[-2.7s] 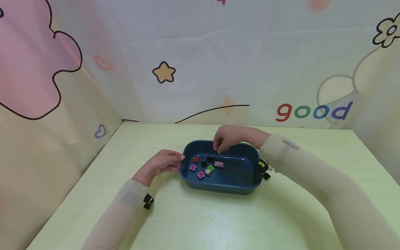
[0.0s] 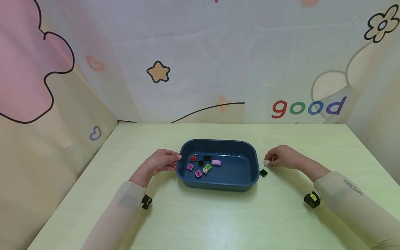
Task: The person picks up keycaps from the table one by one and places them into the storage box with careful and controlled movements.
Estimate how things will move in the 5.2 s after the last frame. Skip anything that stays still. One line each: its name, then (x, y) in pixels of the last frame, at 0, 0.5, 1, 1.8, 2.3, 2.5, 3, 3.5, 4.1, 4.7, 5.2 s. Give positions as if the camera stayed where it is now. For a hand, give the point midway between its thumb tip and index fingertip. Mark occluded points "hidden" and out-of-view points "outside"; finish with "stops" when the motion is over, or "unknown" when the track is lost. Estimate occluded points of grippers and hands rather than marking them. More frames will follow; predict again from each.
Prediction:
white keycap: (266, 163) (270, 150) (253, 134) (209, 145) (201, 151) (199, 153) (198, 155) stops
right hand: (264, 161) (266, 150) (250, 135) (210, 144) (202, 151) (200, 152) (200, 154) (199, 155) (203, 149) (219, 134) (241, 133)

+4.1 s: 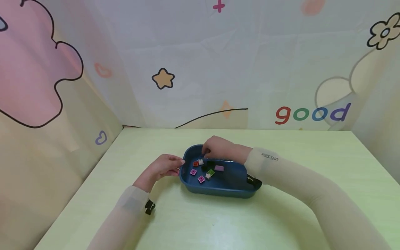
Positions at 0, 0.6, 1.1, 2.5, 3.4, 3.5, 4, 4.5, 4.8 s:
black keycap: (267, 179) (267, 179) (267, 179) (267, 179) (268, 177) (270, 174) (273, 150) (247, 134) (230, 132)
right hand: (206, 153) (222, 139) (244, 138) (264, 176) (265, 175) (267, 172) (269, 151) (246, 135) (229, 134)

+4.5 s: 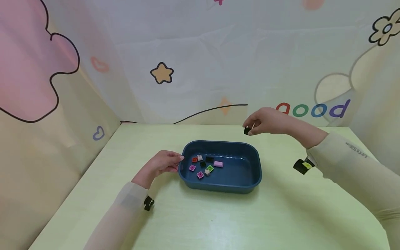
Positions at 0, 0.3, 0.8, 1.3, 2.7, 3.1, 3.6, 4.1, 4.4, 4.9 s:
black keycap: (247, 131) (230, 129) (207, 145) (199, 159) (198, 165) stops
right hand: (246, 132) (229, 130) (208, 145) (200, 157) (199, 163) (199, 162) (202, 155) (214, 143) (228, 142) unknown

